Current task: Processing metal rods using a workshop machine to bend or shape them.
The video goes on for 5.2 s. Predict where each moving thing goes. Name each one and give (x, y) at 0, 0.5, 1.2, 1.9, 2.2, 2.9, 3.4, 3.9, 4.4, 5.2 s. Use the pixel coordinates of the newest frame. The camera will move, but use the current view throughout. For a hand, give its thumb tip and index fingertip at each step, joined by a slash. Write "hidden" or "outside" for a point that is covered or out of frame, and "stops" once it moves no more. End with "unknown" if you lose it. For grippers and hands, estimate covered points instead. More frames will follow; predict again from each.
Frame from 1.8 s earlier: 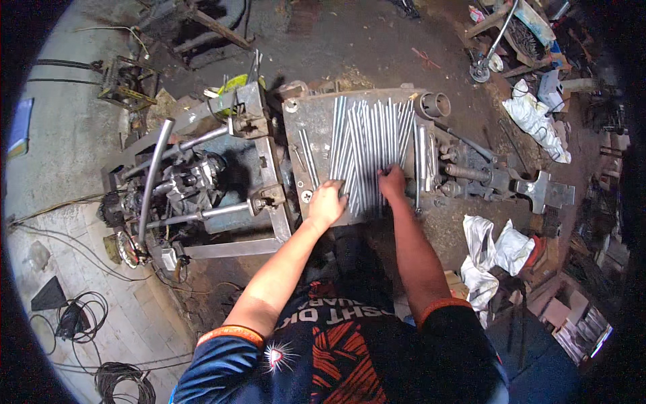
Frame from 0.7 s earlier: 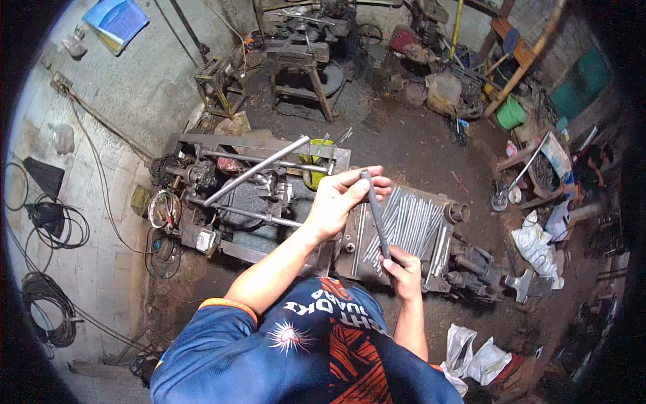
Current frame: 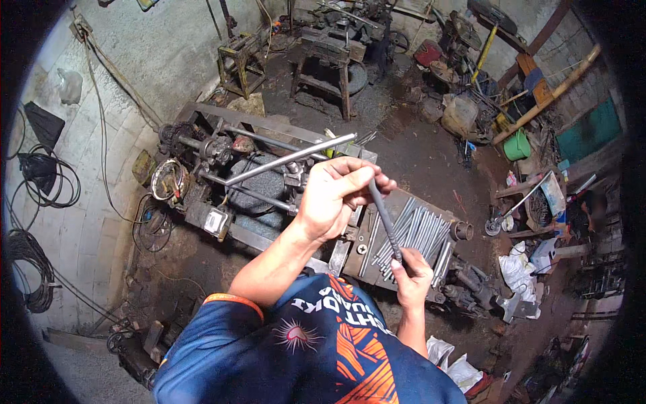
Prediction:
thin steel rod: (386, 219) (385, 221) (376, 217) (413, 190) (446, 174) (438, 175) (436, 171) (377, 129) (328, 141) (310, 130)
left hand: (360, 169)/(374, 169) (357, 173)/(370, 175) (325, 160)/(355, 163) (347, 165)/(362, 154) (371, 194)/(376, 165) (341, 167)/(354, 182) (342, 194)/(348, 197) (267, 95)/(344, 66) (194, 112)/(291, 41) (205, 74)/(223, 47)
right hand: (393, 264)/(396, 250) (398, 259)/(403, 244) (393, 263)/(398, 250) (409, 232)/(400, 209) (460, 171)/(457, 165) (450, 171)/(450, 160) (443, 165)/(442, 152) (399, 191)/(400, 170) (393, 188)/(385, 161) (484, 197)/(443, 117)

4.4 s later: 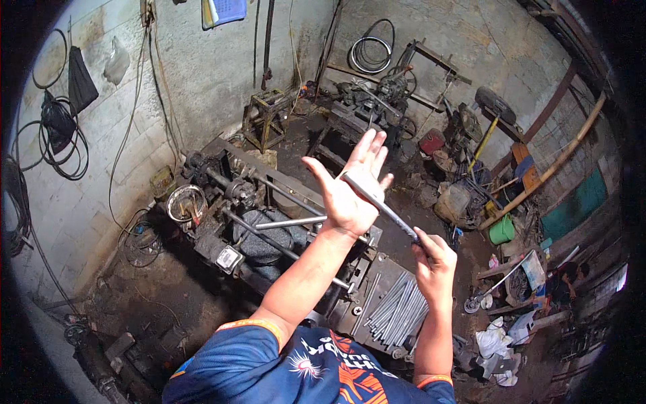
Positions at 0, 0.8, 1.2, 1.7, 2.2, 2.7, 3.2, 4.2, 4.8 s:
thin steel rod: (386, 210) (373, 201) (388, 212) (370, 269) (354, 265) (358, 267) (354, 267) (321, 255) (307, 241)
long thick steel vise handle bar: (305, 221) (305, 221) (305, 221) (305, 221) (305, 221) (311, 226) (306, 232) (313, 244) (326, 237)
left hand: (298, 160)/(374, 131) (293, 128)/(315, 113) (306, 140)/(330, 129) (302, 235)/(304, 236) (279, 244)/(277, 245) (262, 220)/(258, 226) (304, 279)/(301, 283) (280, 235)/(278, 232) (279, 231)/(283, 229)
right hand: (417, 249)/(416, 230) (478, 256)/(456, 203) (479, 244)/(457, 206) (401, 276)/(390, 277) (378, 268)/(370, 272) (381, 269)/(374, 273) (376, 268)/(370, 272) (344, 257)/(339, 259) (384, 273)/(376, 270)

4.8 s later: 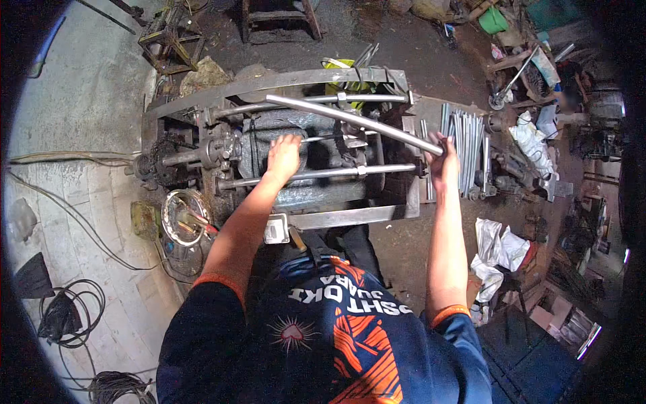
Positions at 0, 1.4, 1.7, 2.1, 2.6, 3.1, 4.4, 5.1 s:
thin steel rod: (336, 136) (348, 131) (350, 131) (349, 133) (339, 136) stops
long thick steel vise handle bar: (357, 120) (364, 123) (366, 125) (359, 125) (346, 120) (337, 123) (340, 112) (320, 122)
sliding metal vise carriage: (351, 136) (351, 136) (351, 136) (351, 136) (351, 136) (351, 136) (339, 144) (329, 143)
left hand: (298, 146)/(299, 140) (302, 145)/(302, 139) (304, 145)/(302, 143) (316, 146)/(311, 137) (351, 186)/(338, 170) (297, 167)/(294, 167) (284, 140)/(280, 137) (238, 194)/(232, 189)
right hand: (450, 137)/(436, 133) (406, 197)/(412, 183) (366, 215)/(371, 206) (385, 201)/(384, 189) (351, 74)/(337, 70) (344, 87)/(361, 91) (330, 125)/(339, 108) (285, 164)/(292, 134)

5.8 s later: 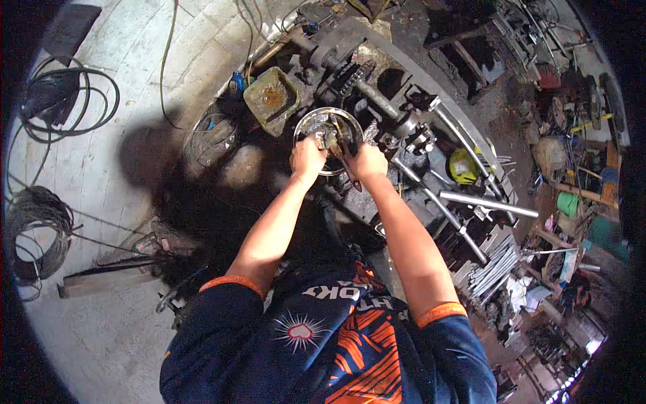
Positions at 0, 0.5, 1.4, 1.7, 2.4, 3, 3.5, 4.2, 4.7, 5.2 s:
oil brush with reddish handle: (346, 162) (398, 171) (463, 246) (458, 247) (427, 223) (443, 199) (441, 197) (442, 198) (431, 187) (434, 188)
cigarette: (320, 141) (376, 137) (433, 160) hidden hidden hidden hidden hidden (435, 164) (433, 162)
left hand: (325, 152)/(317, 142) (379, 139)/(380, 134) (434, 163)/(434, 158) (427, 170)/(427, 169) (430, 170)/(431, 169) (432, 176)/(433, 177) (432, 176)/(434, 177) (432, 175)/(433, 175) (437, 164)/(433, 169) (433, 167)/(429, 166)
right hand: (345, 155)/(359, 155) (395, 200)/(397, 199) (453, 255)/(452, 252) (450, 255)/(448, 253) (423, 236)/(420, 236) (434, 226)/(443, 216) (432, 222)/(440, 213) (431, 223)/(441, 210) (418, 216)/(424, 205) (422, 217)/(430, 206)

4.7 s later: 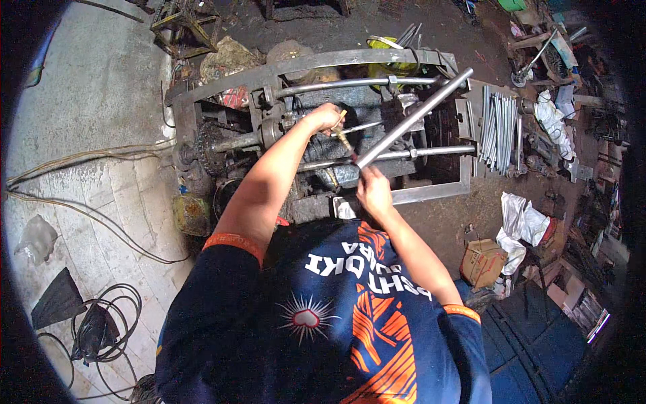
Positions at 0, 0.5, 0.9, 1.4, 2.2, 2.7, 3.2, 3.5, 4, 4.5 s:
long thick steel vise handle bar: (416, 116) (416, 116) (416, 116) (416, 116) (416, 116) (416, 116) (396, 104) (391, 100) (403, 105) (398, 112)
oil brush with reddish handle: (348, 146) (348, 148) (354, 162) (346, 164) (265, 210) hidden hidden hidden hidden hidden
cigarette: (342, 115) (342, 114) (345, 115) (344, 115) (233, 213) (269, 202) (266, 200) hidden hidden hidden
wooden switch lever: hidden hidden hidden hidden hidden hidden (366, 218) (367, 223) (355, 225) hidden
left hand: (341, 117)/(342, 123) (342, 121)/(340, 122) (343, 119)/(343, 122) (344, 122)/(344, 121) (233, 219)/(231, 215) (258, 201)/(252, 202) (369, 214)/(364, 219) (367, 216)/(368, 223) (362, 225)/(356, 229) (316, 151)/(328, 138)
right hand: (361, 181)/(358, 166) (362, 181)/(360, 165) (369, 186)/(364, 165) (364, 187)/(358, 167) (290, 216)/(289, 204) (376, 193)/(375, 180) (385, 113)/(397, 93) (377, 104)/(378, 88) (388, 105)/(388, 99) (380, 113)/(386, 110)

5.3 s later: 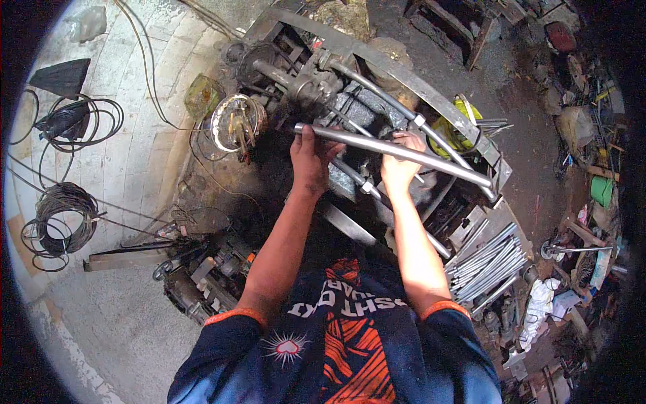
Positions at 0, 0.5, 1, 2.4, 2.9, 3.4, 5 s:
long thick steel vise handle bar: (396, 150) (393, 150) (391, 149) (392, 148) (394, 154) (395, 138) (397, 137)
sliding metal vise carriage: (397, 157) (395, 155) (395, 152) (395, 153) (385, 170) (388, 157) (387, 157)
left hand: (304, 125)/(319, 127) (300, 128)/(319, 126) (298, 127)/(317, 126) (311, 127)/(318, 127) (285, 208)/(286, 203) (311, 223)/(306, 217) (306, 222)/(309, 216)
right hand: (387, 143)/(395, 147) (387, 144)/(393, 146) (386, 142)/(394, 146) (386, 137)/(394, 140) (410, 151)/(412, 123) (406, 162)/(396, 118) (403, 155)/(397, 122)

